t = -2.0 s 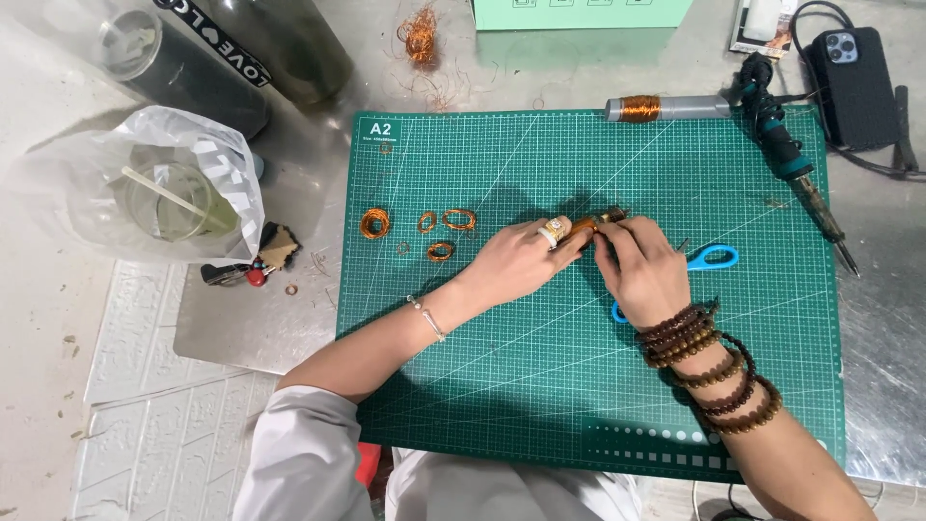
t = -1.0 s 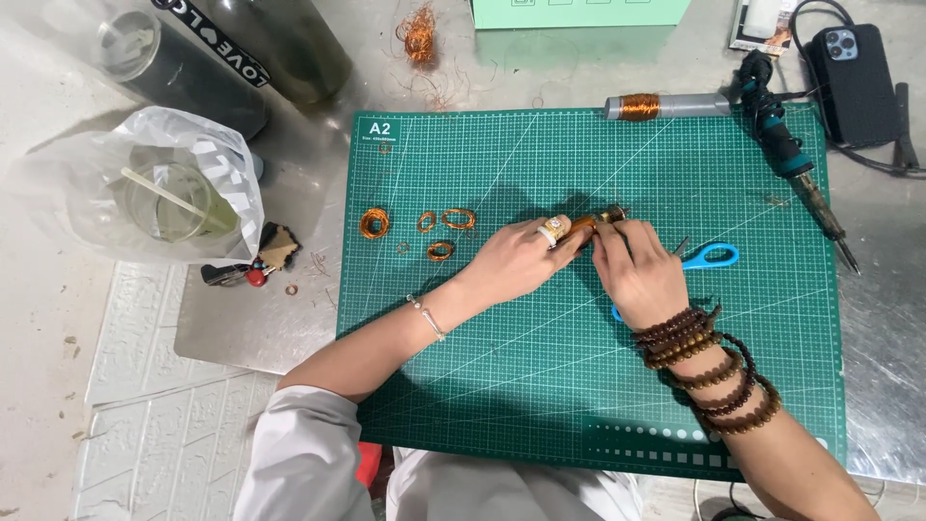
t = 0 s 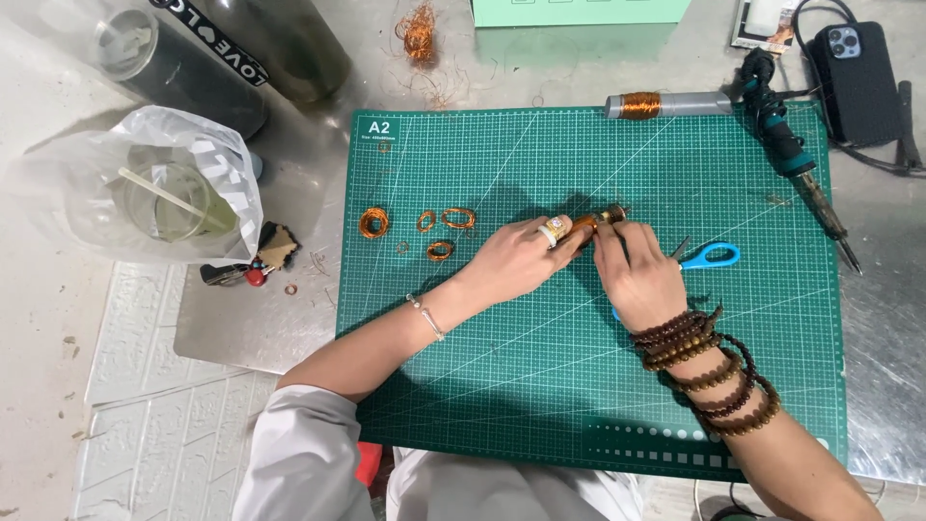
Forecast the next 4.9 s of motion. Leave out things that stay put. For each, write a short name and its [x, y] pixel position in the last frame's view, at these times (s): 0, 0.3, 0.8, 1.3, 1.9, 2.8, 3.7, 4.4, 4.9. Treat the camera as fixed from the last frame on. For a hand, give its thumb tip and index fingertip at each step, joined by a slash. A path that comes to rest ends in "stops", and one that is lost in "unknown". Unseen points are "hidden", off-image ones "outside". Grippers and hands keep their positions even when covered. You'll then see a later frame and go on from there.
right hand: [601, 239]/[603, 229] [603, 237]/[604, 230] [599, 236]/[600, 228] [603, 237]/[607, 241] [620, 226]/[624, 225] [604, 235]/[608, 236] [607, 237]/[603, 235] [611, 233]/[614, 236] [628, 233]/[629, 236]

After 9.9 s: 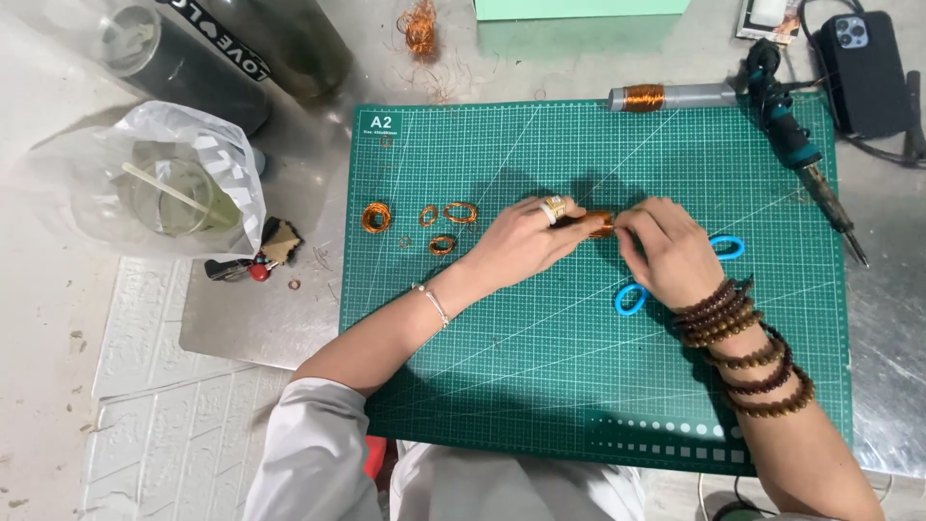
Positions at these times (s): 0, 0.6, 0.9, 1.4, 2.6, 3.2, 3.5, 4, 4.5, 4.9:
right hand: [620, 227]/[618, 223] [626, 223]/[622, 221] [627, 224]/[620, 221] [626, 225]/[622, 222] [627, 228]/[621, 225] [646, 226]/[641, 223] [677, 217]/[676, 215] [623, 224]/[630, 232] [627, 229]/[632, 237] [629, 229]/[632, 235]

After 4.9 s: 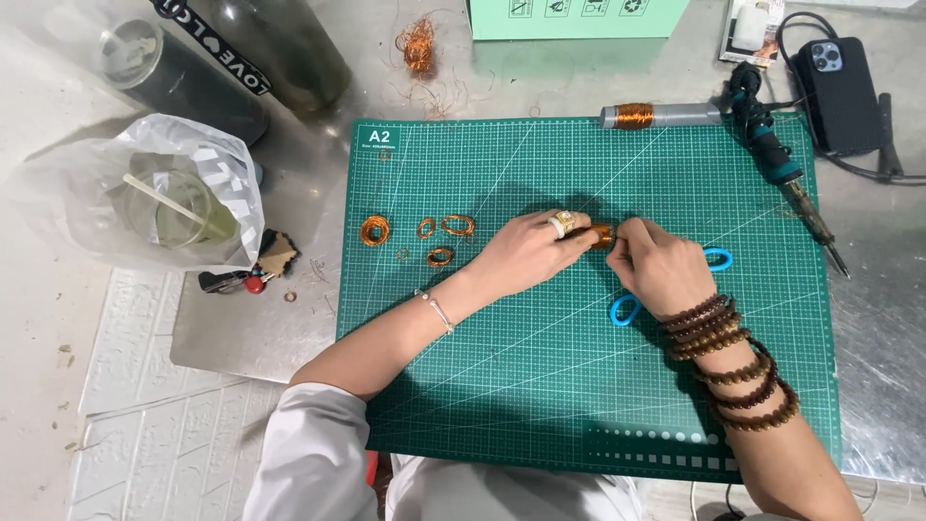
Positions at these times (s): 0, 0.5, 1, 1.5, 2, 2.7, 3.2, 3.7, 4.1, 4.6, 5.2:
right hand: [625, 239]/[628, 245] [619, 241]/[621, 244] [615, 238]/[619, 244] [611, 235]/[613, 236] [623, 241]/[625, 237] [616, 229]/[615, 227] stops

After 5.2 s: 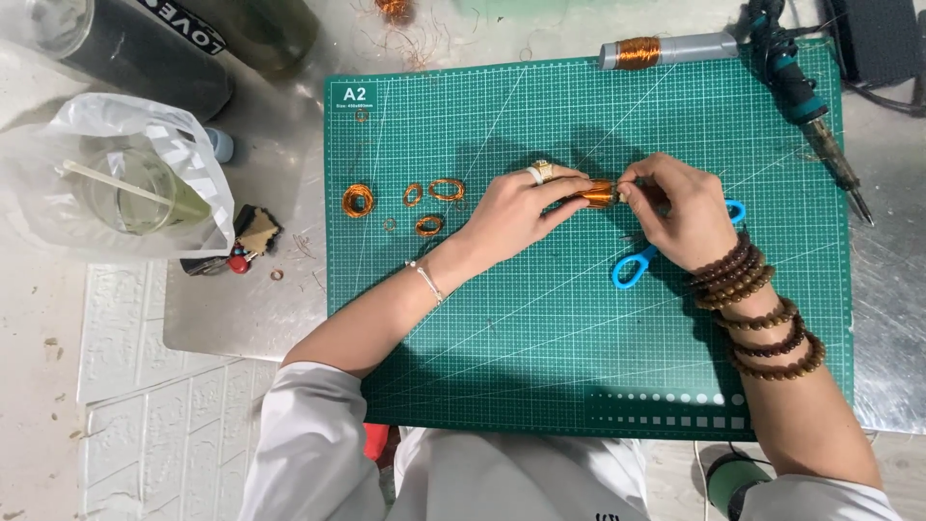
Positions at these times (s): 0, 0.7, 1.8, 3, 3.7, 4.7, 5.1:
left hand: [584, 202]/[589, 190] [584, 201]/[588, 191] [583, 200]/[587, 192] [598, 198]/[596, 193] [609, 193]/[608, 185] [590, 185]/[587, 188] [593, 187]/[587, 188]

